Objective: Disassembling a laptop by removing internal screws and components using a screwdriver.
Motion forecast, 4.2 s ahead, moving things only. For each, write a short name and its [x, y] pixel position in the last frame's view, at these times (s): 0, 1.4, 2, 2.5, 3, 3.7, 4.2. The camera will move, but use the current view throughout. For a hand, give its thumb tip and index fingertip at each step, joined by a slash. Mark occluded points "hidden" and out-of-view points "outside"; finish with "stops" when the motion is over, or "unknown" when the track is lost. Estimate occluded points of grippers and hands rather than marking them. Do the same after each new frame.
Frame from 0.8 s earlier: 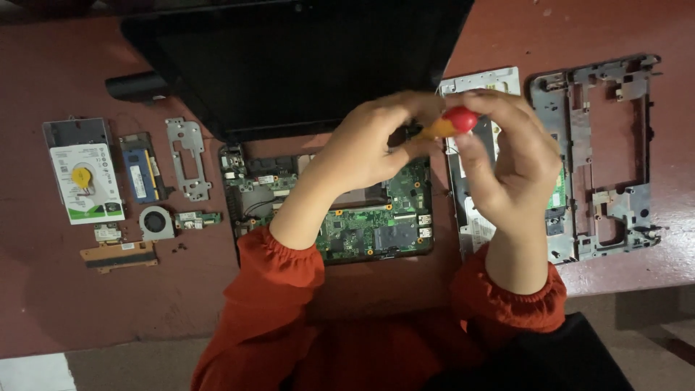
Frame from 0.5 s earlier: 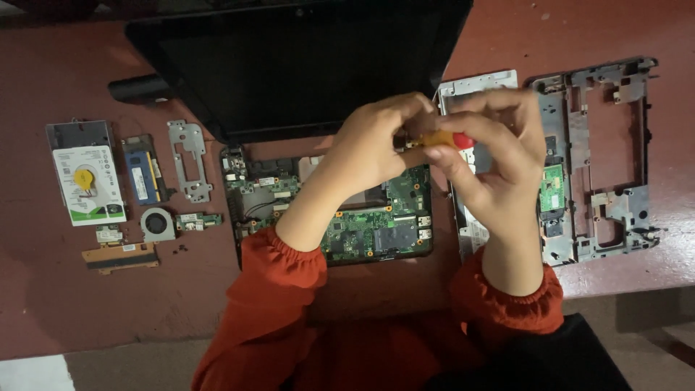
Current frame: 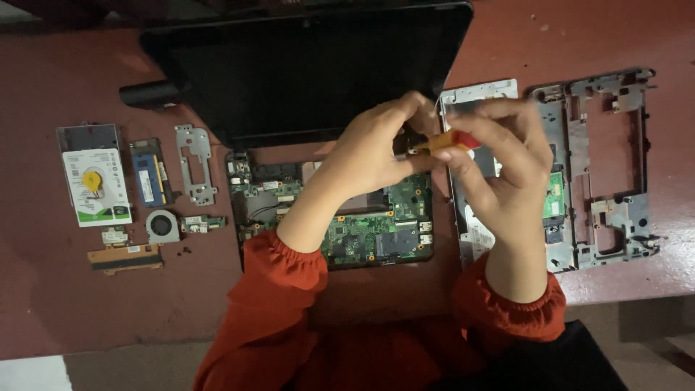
yellow screwdriver with red cap: [443, 142] [507, 150] [499, 158] [494, 163] [456, 151] [461, 152] [468, 150]
left hand: [445, 163]/[434, 124] [308, 210]/[319, 235] [168, 260]/[166, 263] [174, 262]/[175, 260] [336, 265]/[334, 249] [356, 268]/[353, 264] [376, 257]/[361, 244]
right hand: [442, 148]/[450, 118] [524, 143]/[563, 117] unknown

